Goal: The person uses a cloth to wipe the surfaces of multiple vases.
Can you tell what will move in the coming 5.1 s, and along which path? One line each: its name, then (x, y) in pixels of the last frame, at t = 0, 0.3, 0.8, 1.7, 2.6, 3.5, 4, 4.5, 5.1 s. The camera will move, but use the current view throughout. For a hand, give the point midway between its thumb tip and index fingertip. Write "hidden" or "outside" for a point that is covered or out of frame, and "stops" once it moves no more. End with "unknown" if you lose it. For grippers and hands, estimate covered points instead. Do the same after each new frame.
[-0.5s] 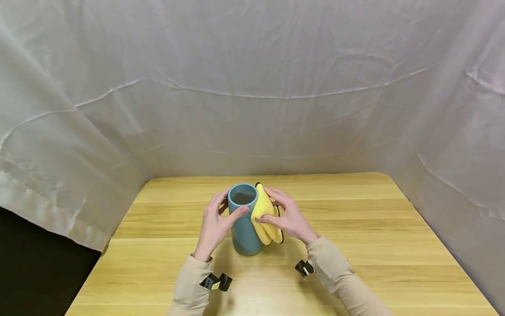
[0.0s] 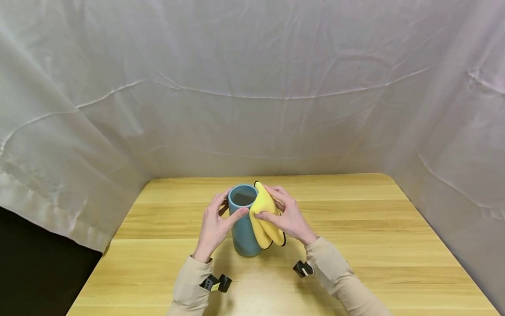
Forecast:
yellow cloth with black trim: (265, 217) (266, 219) (270, 233) (266, 217) (270, 239) (266, 219) (267, 231) (270, 240) (267, 221)
right hand: (260, 200) (261, 204) (265, 220) (261, 200) (264, 223) (260, 202) (262, 214) (264, 223) (261, 204)

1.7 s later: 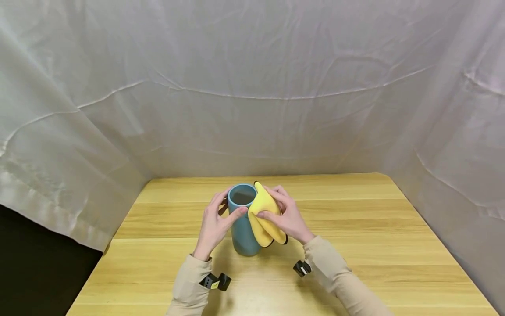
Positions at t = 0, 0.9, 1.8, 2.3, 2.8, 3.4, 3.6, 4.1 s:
yellow cloth with black trim: (265, 216) (269, 238) (265, 219) (267, 230) (269, 239) (266, 221) (265, 219) (267, 228)
right hand: (260, 200) (264, 223) (259, 201) (262, 214) (264, 222) (261, 204) (259, 200) (261, 211)

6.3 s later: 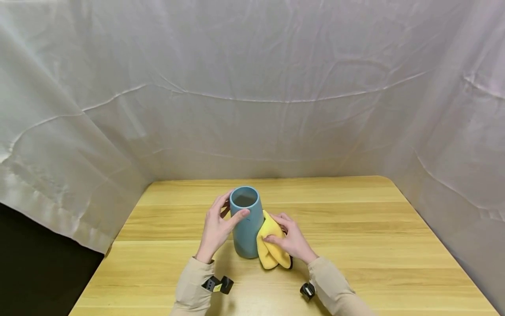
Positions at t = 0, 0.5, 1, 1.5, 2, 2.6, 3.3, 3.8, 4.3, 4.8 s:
yellow cloth with black trim: (271, 241) (271, 241) (267, 223) (269, 232) (271, 242) (268, 229) (268, 229) (271, 241) (270, 236) (267, 222)
right hand: (265, 225) (264, 223) (261, 204) (263, 215) (265, 226) (263, 212) (262, 212) (265, 225) (264, 219) (261, 204)

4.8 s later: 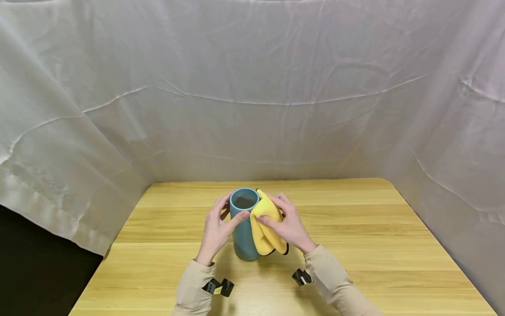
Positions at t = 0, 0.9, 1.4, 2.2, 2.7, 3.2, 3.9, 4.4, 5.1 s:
yellow cloth with black trim: (267, 224) (271, 242) (271, 242) (267, 225) (271, 243) (271, 243) (266, 224) (269, 238) (269, 240)
right hand: (261, 205) (265, 226) (265, 226) (261, 207) (265, 227) (265, 226) (262, 206) (264, 222) (265, 223)

